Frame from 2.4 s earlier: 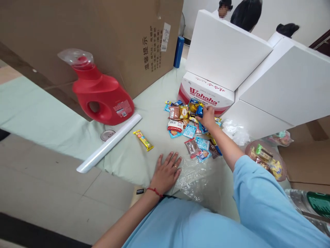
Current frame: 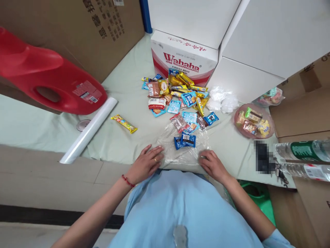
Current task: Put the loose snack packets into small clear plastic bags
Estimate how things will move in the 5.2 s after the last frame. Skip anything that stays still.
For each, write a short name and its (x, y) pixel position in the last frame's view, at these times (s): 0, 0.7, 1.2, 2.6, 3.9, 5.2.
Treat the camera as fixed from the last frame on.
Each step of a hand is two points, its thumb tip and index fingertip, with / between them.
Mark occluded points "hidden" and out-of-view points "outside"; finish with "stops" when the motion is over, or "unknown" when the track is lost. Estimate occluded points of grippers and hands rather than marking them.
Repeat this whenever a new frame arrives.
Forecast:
dark blue snack packets: (185, 141) (185, 141) (182, 141) (188, 139) (179, 137) (182, 138)
small clear plastic bag: (183, 148) (184, 141) (184, 141) (190, 140) (180, 138) (183, 139)
left hand: (159, 162)/(166, 156) (163, 151)/(165, 145) (163, 145)/(167, 143) (183, 141)/(185, 136) (175, 128)/(172, 123) (182, 146)/(184, 138)
right hand: (201, 165)/(198, 163) (193, 135)/(192, 133) (182, 139)/(180, 138) (195, 127)/(193, 126) (185, 144)/(175, 142) (193, 142)/(186, 139)

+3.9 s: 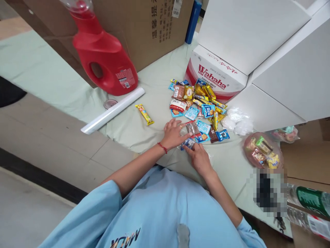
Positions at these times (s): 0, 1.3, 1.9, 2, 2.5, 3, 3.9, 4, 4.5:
dark blue snack packets: (189, 143) (192, 145) (186, 142) (184, 141) (185, 140) (259, 142) (251, 140) (251, 139) (255, 142)
small clear plastic bag: (190, 144) (193, 145) (188, 142) (185, 141) (185, 140) (259, 142) (251, 140) (251, 139) (255, 142)
left hand: (188, 133)/(186, 128) (190, 152)/(193, 145) (190, 155)/(193, 149) (189, 156)/(192, 149) (168, 149)/(170, 151) (162, 151)/(165, 150) stops
right hand: (192, 152)/(183, 146) (201, 152)/(196, 147) (193, 139)/(194, 141) (190, 137)/(189, 139) (179, 144)/(185, 139) (268, 143)/(266, 136) (254, 138)/(251, 135) (257, 135)/(254, 133) (231, 118)/(235, 117)

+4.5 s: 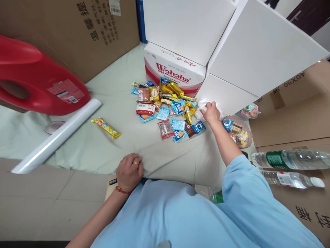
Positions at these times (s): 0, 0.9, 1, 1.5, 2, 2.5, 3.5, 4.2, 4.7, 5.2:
small clear plastic bag: (203, 105) (169, 147) (171, 143) (168, 151) (168, 146) (174, 150) (165, 148) (163, 148) (169, 153) (159, 155)
left hand: (139, 162)/(143, 161) (170, 149)/(166, 151) (164, 147)/(161, 151) (168, 150)/(164, 152) (157, 145)/(156, 148) (170, 152)/(169, 151) (150, 142)/(148, 146) (134, 136)/(133, 139) (140, 146)/(138, 150) (141, 152)/(141, 154)
right hand: (203, 109)/(205, 107) (175, 153)/(176, 153) (179, 150)/(181, 149) (175, 157)/(176, 156) (178, 145)/(180, 144) (179, 147)/(181, 146) (173, 148)/(174, 147) (192, 141)/(195, 142) (210, 142)/(209, 138) (169, 164)/(162, 160)

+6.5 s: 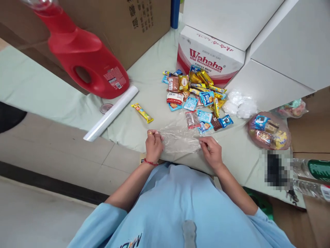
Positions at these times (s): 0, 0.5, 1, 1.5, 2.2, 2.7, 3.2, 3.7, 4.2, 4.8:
small clear plastic bag: (179, 139) (187, 141) (194, 141) (194, 147) (190, 146) (194, 148) stops
red and white snack packet: (175, 98) (175, 98) (175, 98) (175, 98) (175, 98) (175, 98) (175, 98) (181, 98) (194, 138) (192, 139)
left hand: (157, 131)/(158, 133) (162, 141)/(162, 132) (174, 145)/(179, 136) (178, 140)/(183, 131) (176, 141)/(180, 132) (177, 145)/(177, 129) (179, 148)/(176, 132) (176, 143)/(177, 131) (177, 144)/(177, 130) (162, 157)/(176, 146)
right hand: (202, 143)/(197, 142) (213, 151)/(212, 155) (225, 133)/(218, 132) (205, 150)/(203, 148) (207, 161)/(200, 144) (231, 152)/(231, 151) (187, 112)/(186, 108) (183, 106)/(183, 98) (198, 145)/(194, 136) (211, 172)/(205, 161)

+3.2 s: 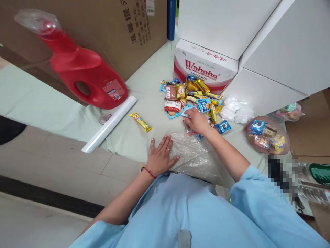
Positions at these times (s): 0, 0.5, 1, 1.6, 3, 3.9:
small clear plastic bag: (192, 155) (192, 155) (192, 155) (191, 157) (192, 145) (191, 142)
red and white snack packet: (172, 106) (179, 107) (193, 145) (191, 146) stops
left hand: (178, 156)/(175, 139) (175, 151)/(176, 139) (176, 152)/(176, 138) (161, 166)/(175, 154) (167, 146)/(169, 147) (166, 148)/(173, 143)
right hand: (185, 120)/(184, 116) (181, 114)/(181, 106) (197, 152)/(193, 143) (211, 181)/(205, 169) (216, 147)/(216, 149) (199, 129)/(199, 120)

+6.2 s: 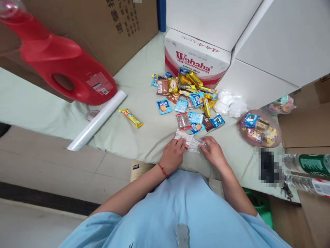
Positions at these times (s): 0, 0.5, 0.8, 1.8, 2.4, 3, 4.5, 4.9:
small clear plastic bag: (189, 141) (177, 138) (178, 135) (276, 128) (267, 123) stops
red and white snack packet: (185, 140) (177, 137) (179, 135) (275, 128) (266, 123) stops
small clear plastic bag: hidden hidden hidden hidden hidden (225, 98) (193, 149) (190, 144)
left hand: (182, 149)/(187, 141) (180, 157)/(185, 150) (163, 160)/(168, 158) (163, 147)/(164, 144) (163, 151)/(167, 145) (162, 150)/(167, 146) (189, 147)/(189, 151) (184, 142)/(181, 146)
right hand: (200, 145)/(200, 144) (178, 134)/(179, 132) (177, 140)/(179, 132) (283, 128)/(280, 122) (264, 112)/(261, 115) (227, 100)/(225, 101) (198, 144)/(201, 147) (201, 141)/(201, 145)

